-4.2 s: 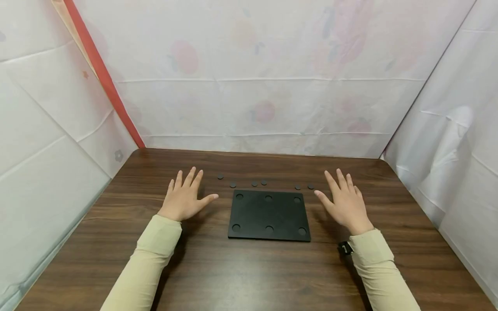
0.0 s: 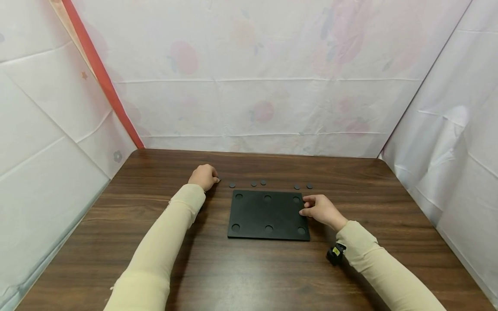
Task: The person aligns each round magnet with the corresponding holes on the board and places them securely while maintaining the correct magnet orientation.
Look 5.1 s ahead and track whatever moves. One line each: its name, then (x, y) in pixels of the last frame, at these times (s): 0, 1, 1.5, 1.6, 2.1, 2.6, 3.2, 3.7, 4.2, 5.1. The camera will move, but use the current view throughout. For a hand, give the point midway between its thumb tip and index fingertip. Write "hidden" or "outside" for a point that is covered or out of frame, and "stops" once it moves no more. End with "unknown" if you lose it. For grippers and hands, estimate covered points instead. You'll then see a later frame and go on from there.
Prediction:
round dark magnet: (218, 178) (229, 180) (236, 189) (237, 190) (240, 195) stops
left hand: (211, 179) (223, 181) (230, 189) (231, 190) (233, 196) (233, 197) (234, 197) (234, 198) (233, 198) (231, 195)

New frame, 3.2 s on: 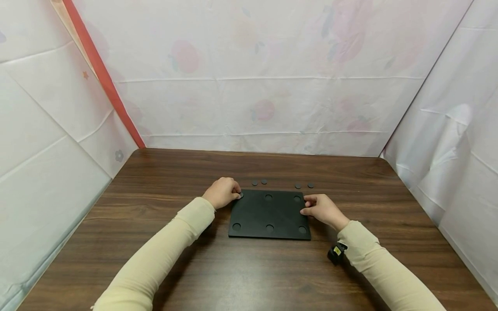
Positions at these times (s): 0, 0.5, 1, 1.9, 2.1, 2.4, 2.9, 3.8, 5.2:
left hand: (234, 196) (235, 197) (234, 197) (231, 194) (229, 190) (226, 184) stops

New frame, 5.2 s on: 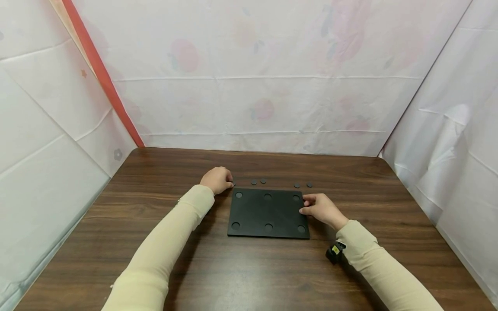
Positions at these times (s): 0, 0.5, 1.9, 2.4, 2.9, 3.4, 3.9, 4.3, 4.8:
round dark magnet: (233, 184) (231, 185) (234, 191) (238, 198) (239, 205) (238, 212) (236, 222) stops
left hand: (226, 184) (223, 185) (227, 192) (231, 200) (231, 208) (230, 216) (228, 225) (228, 228) (228, 229)

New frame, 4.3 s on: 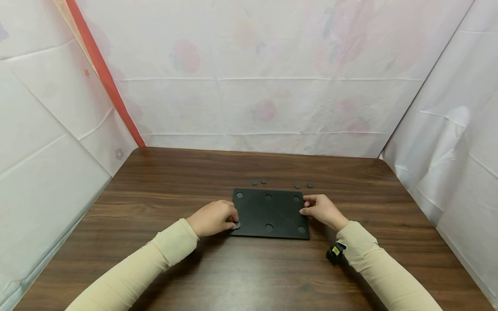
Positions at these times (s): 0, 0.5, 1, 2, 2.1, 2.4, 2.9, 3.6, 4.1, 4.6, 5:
left hand: (230, 228) (229, 230) (229, 229) (231, 227) (233, 224) (234, 217) (240, 195) (245, 175) (248, 176) (250, 179) (249, 182)

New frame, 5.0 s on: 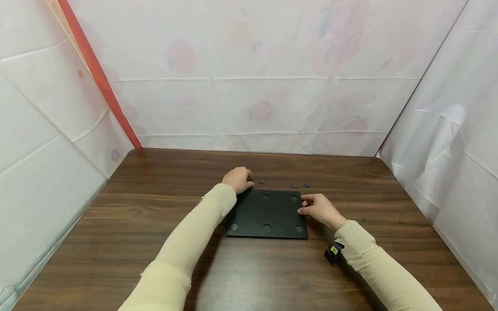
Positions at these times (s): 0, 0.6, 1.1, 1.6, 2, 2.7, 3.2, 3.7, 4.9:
round dark magnet: (253, 182) (252, 183) (252, 182) (253, 183) (255, 184) (261, 190) (266, 194) stops
left hand: (247, 182) (246, 185) (245, 185) (246, 185) (248, 185) (255, 191) (260, 196) stops

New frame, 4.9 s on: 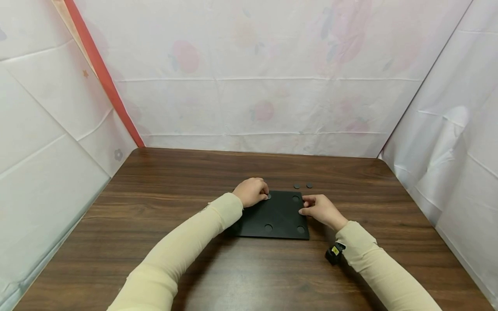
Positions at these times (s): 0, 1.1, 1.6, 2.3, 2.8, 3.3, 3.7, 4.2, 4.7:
left hand: (262, 197) (263, 188) (261, 174) (261, 178) (259, 185) stops

